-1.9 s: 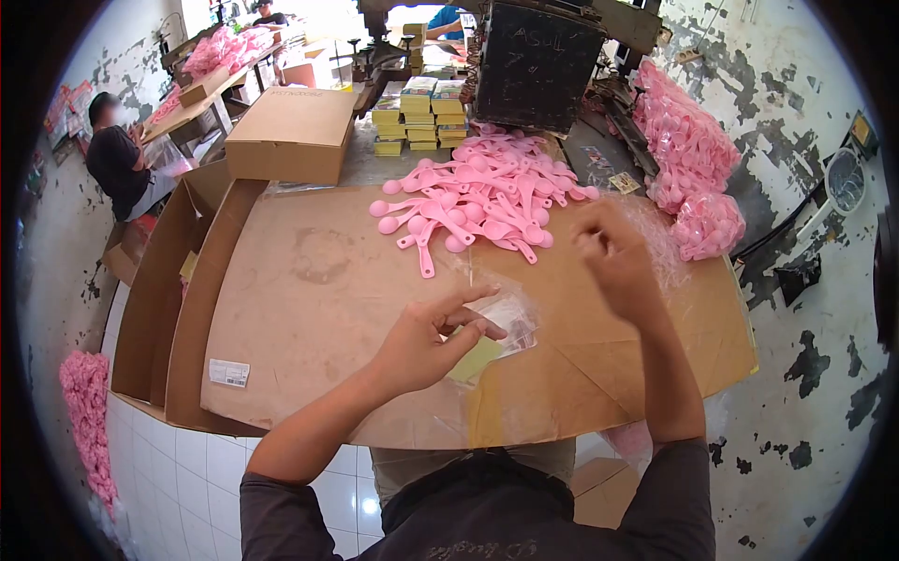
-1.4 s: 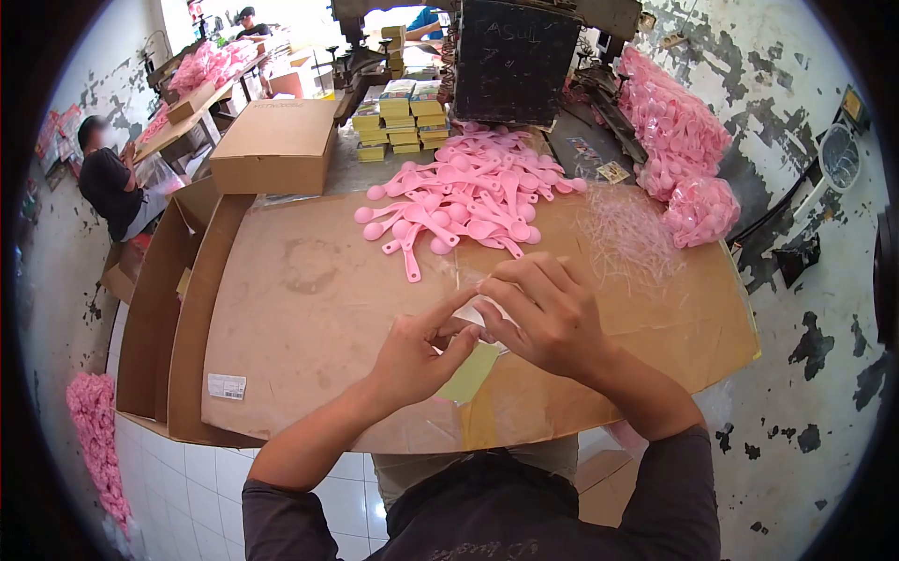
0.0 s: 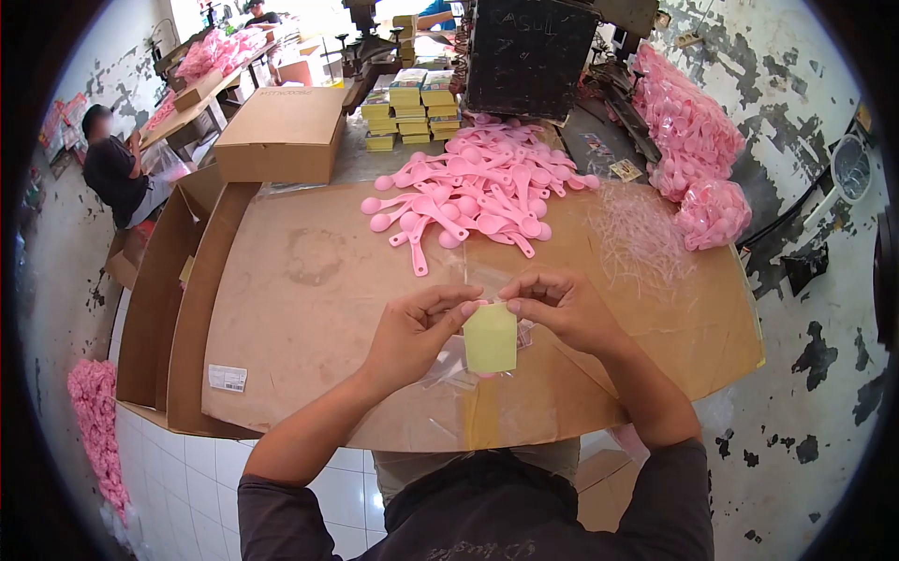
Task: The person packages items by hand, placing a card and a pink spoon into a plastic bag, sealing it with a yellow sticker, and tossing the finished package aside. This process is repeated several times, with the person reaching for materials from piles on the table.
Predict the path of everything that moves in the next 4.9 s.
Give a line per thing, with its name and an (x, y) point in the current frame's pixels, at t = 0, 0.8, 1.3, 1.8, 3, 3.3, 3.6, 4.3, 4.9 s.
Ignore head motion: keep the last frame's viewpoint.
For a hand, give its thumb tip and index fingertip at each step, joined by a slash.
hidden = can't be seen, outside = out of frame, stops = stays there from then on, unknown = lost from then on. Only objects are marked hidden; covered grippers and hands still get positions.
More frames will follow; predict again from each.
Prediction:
clear packet with yellow-backed card and pink spoon: (490, 339) (496, 339) (455, 337) (162, 283) hidden hidden hidden hidden hidden
card bundle with green band: hidden hidden hidden hidden (411, 77) (454, 177) (487, 351) (522, 398) (526, 397)
left hand: (469, 307)/(478, 289) (469, 316)/(480, 299) (416, 336)/(418, 291) (143, 256)/(124, 239) (408, 106)/(395, 67) (428, 239)/(425, 171) (502, 414)/(476, 371) (522, 431)/(533, 362) (516, 433)/(522, 369)
right hand: (512, 304)/(502, 295) (520, 308)/(507, 286) (538, 359)/(531, 311) (751, 532)/outside (579, 411)/(582, 393) (567, 418)/(580, 375) (483, 451)/(508, 362) (530, 429)/(549, 348) (559, 421)/(558, 363)

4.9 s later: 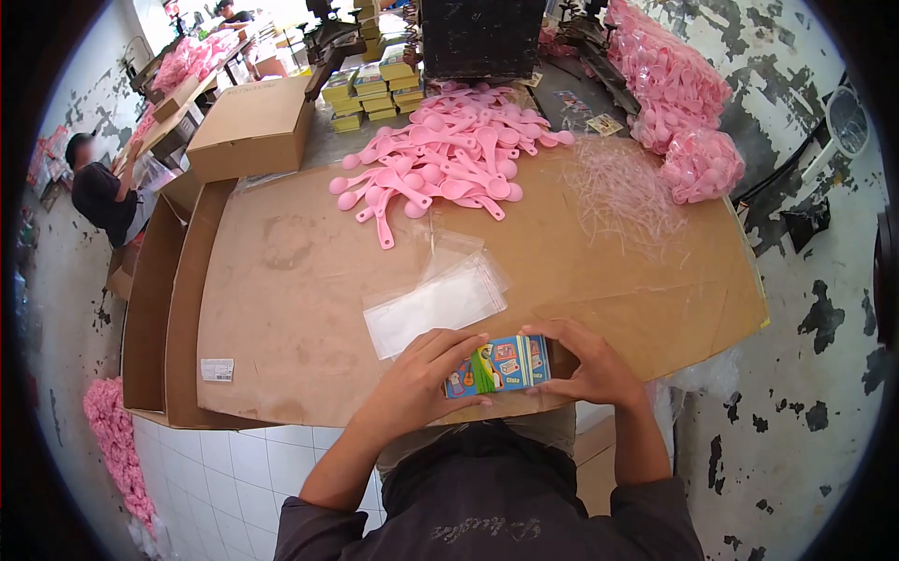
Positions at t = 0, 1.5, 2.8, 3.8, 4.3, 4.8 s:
card bundle with green band: (489, 366) (496, 374) (309, 169) (298, 183) stops
stack of blue picture cards: (528, 360) (566, 308) stops
blue picture card with yellow back: hidden hidden hidden (572, 287) (487, 240) (462, 282)
clear plastic bag: hidden hidden hidden (429, 294) (416, 305) (420, 323)
left hand: (487, 405)/(487, 337) (502, 405)/(508, 331) (322, 184)/(307, 153) (423, 274)/(418, 259) (431, 264)/(432, 238) (449, 295)/(450, 254)
right hand: (535, 391)/(529, 329) (532, 399)/(528, 371) (530, 395)/(536, 361) (595, 287)/(598, 269) (504, 231)/(497, 216) (476, 261)/(471, 238)

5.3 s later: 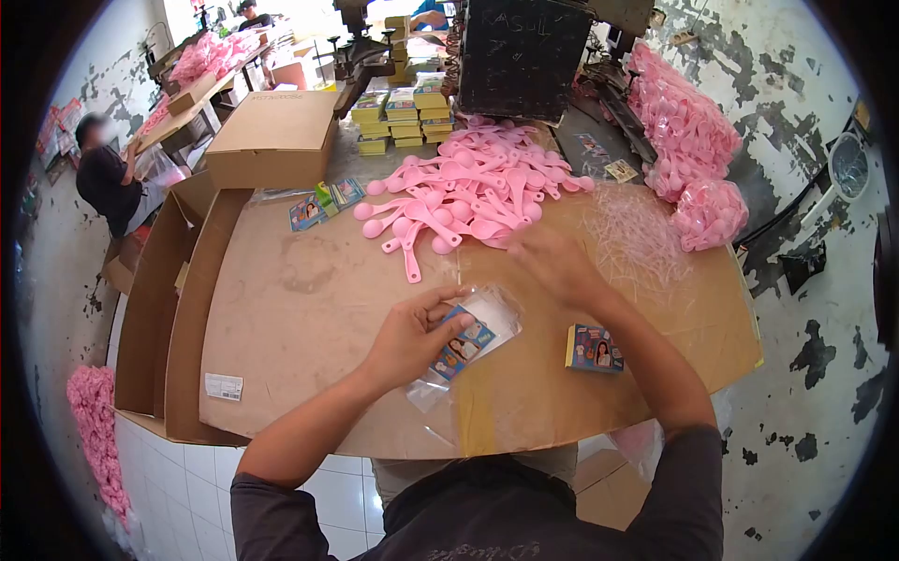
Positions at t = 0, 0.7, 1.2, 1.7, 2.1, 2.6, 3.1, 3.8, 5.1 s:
blue picture card with yellow back: (461, 344) (462, 344) (458, 366) (450, 374) (480, 351) (477, 355) (467, 365) (469, 350) (472, 343)
clear plastic bag: (451, 358) (453, 359) (453, 380) (445, 384) (476, 354) (475, 352) (465, 360) (469, 344) (472, 339)
pink plastic spoon: hidden (497, 269) (478, 299) (443, 377) (476, 358) (464, 376) (453, 391) (472, 385) (472, 376)
left hand: (469, 318)/(471, 293) (469, 320)/(478, 304) (465, 311)/(482, 306) (465, 326)/(485, 301) (461, 321)/(475, 283) (466, 331)/(479, 298) (455, 330)/(457, 286) (452, 307)/(454, 269) (458, 308)/(471, 302)
right hand: (514, 255)/(508, 247) (500, 269)/(503, 212) (496, 290)/(492, 251) (496, 327)/(476, 323) (491, 325)/(484, 317) (496, 308)/(506, 296) (477, 317)/(474, 286) (672, 230)/(667, 209) (664, 238)/(662, 202)

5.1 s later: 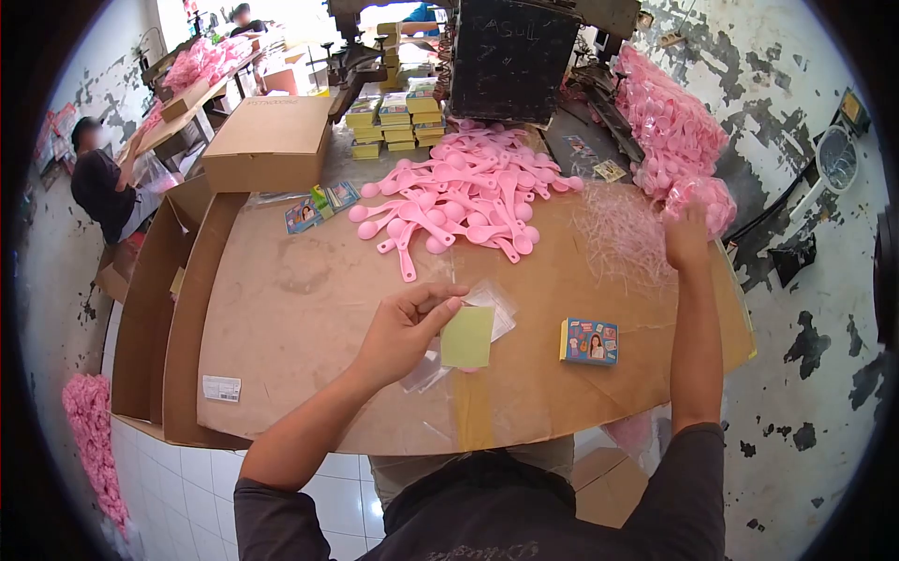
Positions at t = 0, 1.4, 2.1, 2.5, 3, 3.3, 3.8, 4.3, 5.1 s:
blue picture card with yellow back: (468, 337) (479, 337) (481, 341) (482, 335) (377, 262) (159, 254) hidden hidden hidden
clear plastic bag: (468, 332) (479, 333) (481, 339) (482, 335) (382, 266) (159, 254) hidden hidden hidden
pink plastic spoon: (469, 369) (487, 373) (488, 379) (490, 373) (416, 303) hidden hidden hidden hidden
blue picture card with yellow back: hidden hidden hidden hidden hidden (592, 340) (576, 317) (503, 341) (487, 314)
left hand: (454, 302)/(466, 296) (457, 310)/(466, 295) (458, 317)/(469, 303) (458, 314)/(469, 294) (359, 268)/(365, 250) (307, 242)/(321, 221) (464, 303)/(458, 290) (437, 284)/(438, 279) (467, 317)/(464, 282)
right hand: (653, 234)/(649, 199) (498, 301)/(486, 292) (506, 313)/(499, 305) (502, 310)/(493, 283) (550, 297)/(543, 262) (598, 327)/(599, 305) (592, 314)/(591, 303) (511, 330)/(506, 322) (501, 302)/(488, 287)

